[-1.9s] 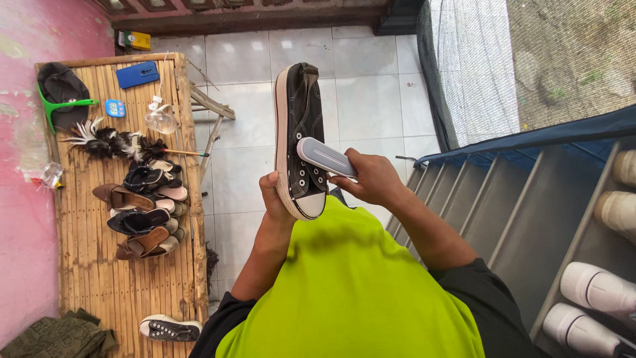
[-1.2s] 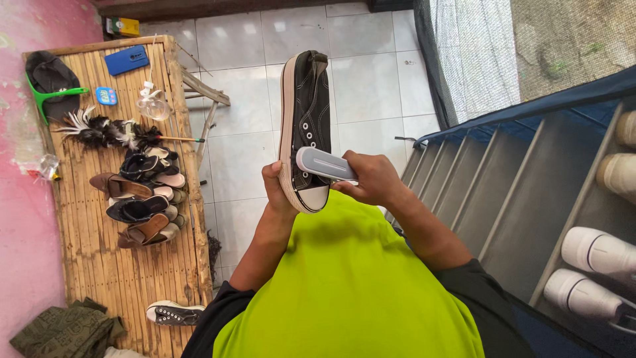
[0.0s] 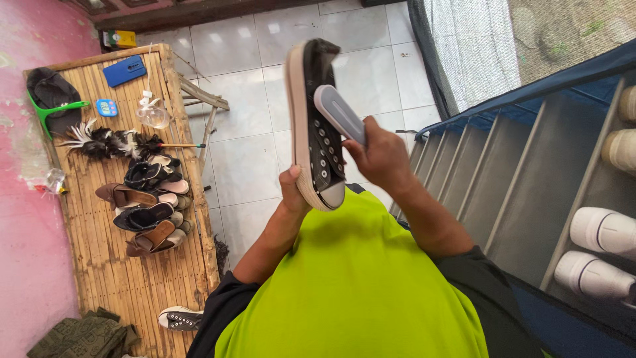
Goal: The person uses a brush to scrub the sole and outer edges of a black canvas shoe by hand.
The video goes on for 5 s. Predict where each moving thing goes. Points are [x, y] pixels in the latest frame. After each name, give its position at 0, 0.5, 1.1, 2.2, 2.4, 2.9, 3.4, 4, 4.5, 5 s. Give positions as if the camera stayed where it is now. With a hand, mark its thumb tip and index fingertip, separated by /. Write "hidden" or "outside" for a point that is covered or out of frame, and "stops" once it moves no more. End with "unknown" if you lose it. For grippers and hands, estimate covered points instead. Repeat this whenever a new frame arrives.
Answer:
black canvas sneaker: [315, 125] [287, 103] [272, 100] [336, 120] [309, 108] [338, 120] [348, 124] [295, 98] [306, 102] [328, 126]
grey shoe brush: [342, 116] [324, 134] [327, 144] [364, 106] [338, 141] [367, 89] [383, 69] [330, 136] [337, 138] [374, 81]
left hand: [289, 164]/[328, 143] [285, 159]/[303, 129] [277, 157]/[300, 126] [308, 166]/[342, 139] [285, 158]/[321, 132] [334, 179]/[339, 132] [347, 185]/[335, 126] [285, 155]/[310, 121] [286, 156]/[329, 131] [287, 162]/[344, 146]
right hand: [341, 142]/[364, 137] [333, 158]/[342, 154] [337, 171]/[350, 164] [361, 132]/[383, 127] [337, 167]/[359, 154] [352, 130]/[372, 119] [379, 113]/[380, 110] [336, 161]/[350, 148] [348, 157]/[368, 145] [366, 118]/[386, 112]

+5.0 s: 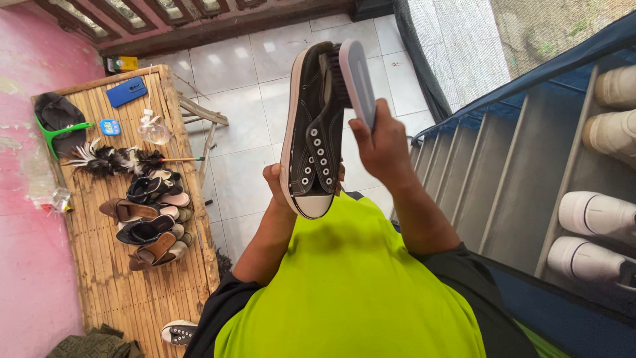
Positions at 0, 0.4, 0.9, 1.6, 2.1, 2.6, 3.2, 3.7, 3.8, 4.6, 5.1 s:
black canvas sneaker: [313, 129] [319, 137] [327, 140] [311, 130] [249, 96] [233, 95] [253, 102] [256, 103] [301, 114] [217, 100] [269, 106]
grey shoe brush: [356, 87] [360, 78] [378, 61] [350, 106] [314, 150] [310, 160] [317, 152] [316, 148] [327, 122] [311, 163] [316, 151]
left hand: [274, 165]/[330, 148] [283, 173]/[334, 153] [293, 180]/[336, 152] [283, 173]/[321, 146] [252, 154]/[274, 121] [243, 150]/[256, 115] [257, 154]/[261, 121] [258, 153]/[264, 123] [295, 160]/[298, 126] [225, 148]/[244, 120] [268, 153]/[288, 121]
right hand: [350, 121]/[370, 115] [354, 116]/[362, 115] [373, 104]/[367, 117] [343, 136]/[349, 128] [314, 175]/[326, 167] [313, 186]/[326, 178] [321, 176]/[333, 175] [321, 171]/[331, 164] [330, 150]/[336, 149] [316, 187]/[328, 175] [321, 174]/[334, 163]

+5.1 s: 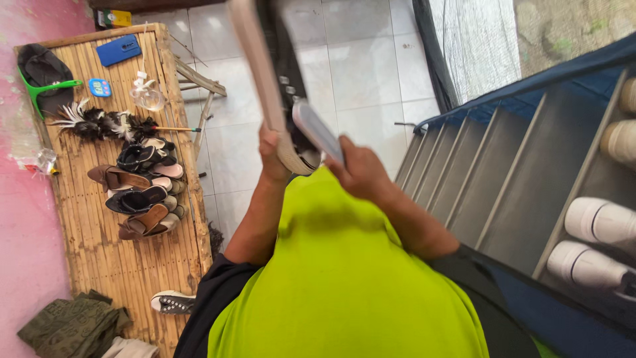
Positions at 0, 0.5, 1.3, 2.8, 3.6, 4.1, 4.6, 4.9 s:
black canvas sneaker: [272, 82] [297, 89] [305, 107] [300, 102] [305, 110] [311, 115] stops
grey shoe brush: [319, 133] [328, 120] [331, 128] [335, 150] [355, 111] [353, 110] [335, 164] [332, 177]
left hand: [270, 133]/[291, 99] [267, 133]/[306, 113] [268, 138]/[312, 127] [263, 134]/[308, 122] [271, 143]/[313, 129] [277, 140]/[318, 138] [270, 137]/[308, 126] [275, 133]/[311, 123]
right hand: [324, 158]/[337, 147] [333, 142]/[352, 129] [340, 146]/[361, 136] [345, 172]/[368, 153] [362, 134]/[388, 120] [358, 135]/[383, 123] [348, 185]/[363, 165] [344, 198]/[356, 177]

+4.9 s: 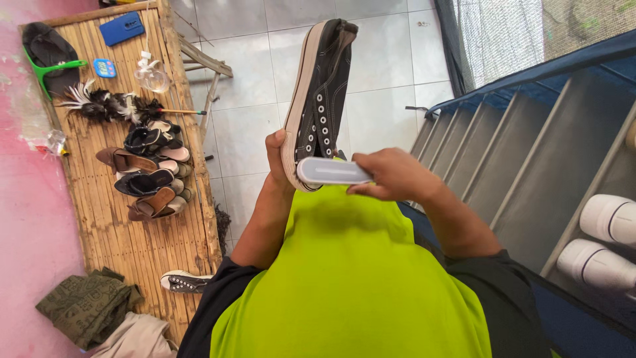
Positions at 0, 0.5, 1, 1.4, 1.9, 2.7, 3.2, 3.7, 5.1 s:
black canvas sneaker: [317, 103] [322, 99] [331, 107] [341, 100] [339, 104] [348, 103] [334, 114] [315, 104] [309, 97]
grey shoe brush: [337, 172] [346, 127] [358, 120] [367, 96] [375, 81] [392, 41] [426, 22] [359, 71] [329, 130]
left hand: [279, 126]/[316, 116] [282, 125]/[325, 124] [287, 132]/[332, 128] [334, 152]/[329, 107] [345, 156]/[322, 107] [351, 165]/[325, 109] [297, 165]/[336, 123] [273, 144]/[330, 121] [273, 132]/[319, 117]
right hand: [349, 194]/[362, 173] [355, 153]/[374, 141] [358, 144]/[378, 130] [358, 128]/[368, 127] [363, 110]/[381, 104] [383, 80]/[394, 84] [442, 55]/[416, 66] [355, 108]/[373, 102] [340, 155]/[361, 141]

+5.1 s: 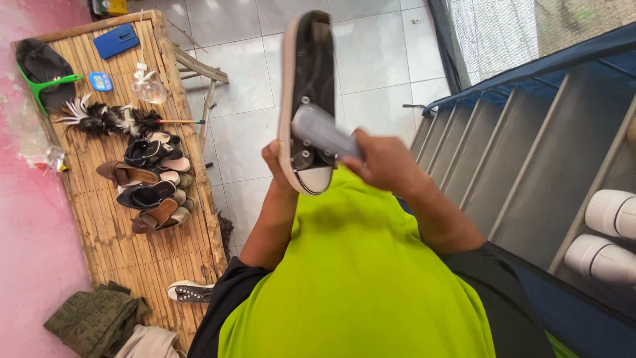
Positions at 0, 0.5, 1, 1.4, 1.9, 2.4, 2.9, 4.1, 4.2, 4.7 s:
black canvas sneaker: [307, 102] [299, 99] [294, 100] [315, 102] [369, 151] [373, 121] [360, 16] [358, 124] [353, 133] [306, 135]
grey shoe brush: [328, 134] [328, 150] [332, 155] [350, 151] [477, 113] [497, 101] [414, 76] [390, 19] [374, 35] [321, 142]
left hand: [273, 139]/[318, 121] [269, 139]/[311, 121] [270, 141]/[302, 120] [285, 140]/[319, 122] [321, 155]/[353, 156] [306, 78]/[359, 100] [356, 36]/[366, 27] [335, 124]/[368, 121] [334, 130]/[361, 126] [279, 132]/[295, 95]
right hand: [341, 159]/[360, 143] [341, 169]/[356, 156] [346, 174]/[357, 158] [359, 170]/[370, 155] [429, 140]/[456, 91] [437, 129]/[457, 110] [371, 98]/[409, 69] [388, 87]/[379, 53] [364, 96]/[371, 63] [326, 162]/[338, 142]

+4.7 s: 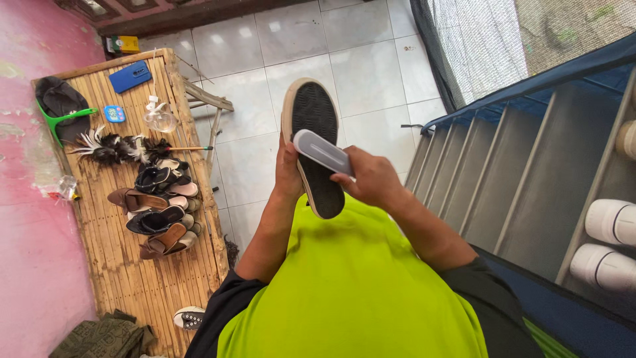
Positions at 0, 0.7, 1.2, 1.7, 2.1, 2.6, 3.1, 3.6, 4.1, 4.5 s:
black canvas sneaker: [312, 146] [337, 141] [335, 135] [345, 135] [340, 134] [337, 128] [314, 110] [285, 101] [289, 94] [288, 84]
grey shoe brush: [326, 153] [369, 110] [357, 126] [355, 141] [368, 121] [355, 141] [341, 158] [342, 168] [365, 166] [360, 156]
left hand: [287, 143]/[300, 108] [325, 153]/[311, 107] [327, 147]/[307, 101] [338, 151]/[314, 102] [336, 150]/[309, 103] [333, 150]/[303, 101] [310, 141]/[278, 94] [269, 132]/[257, 89] [274, 126]/[266, 79] [271, 112]/[262, 65]
right hand: [332, 173]/[343, 153] [361, 142]/[372, 140] [351, 158]/[361, 145] [359, 165]/[369, 143] [358, 155]/[366, 139] [351, 169]/[362, 150] [346, 179]/[359, 160] [351, 184]/[363, 170] [370, 180]/[382, 172] [358, 186]/[368, 169]

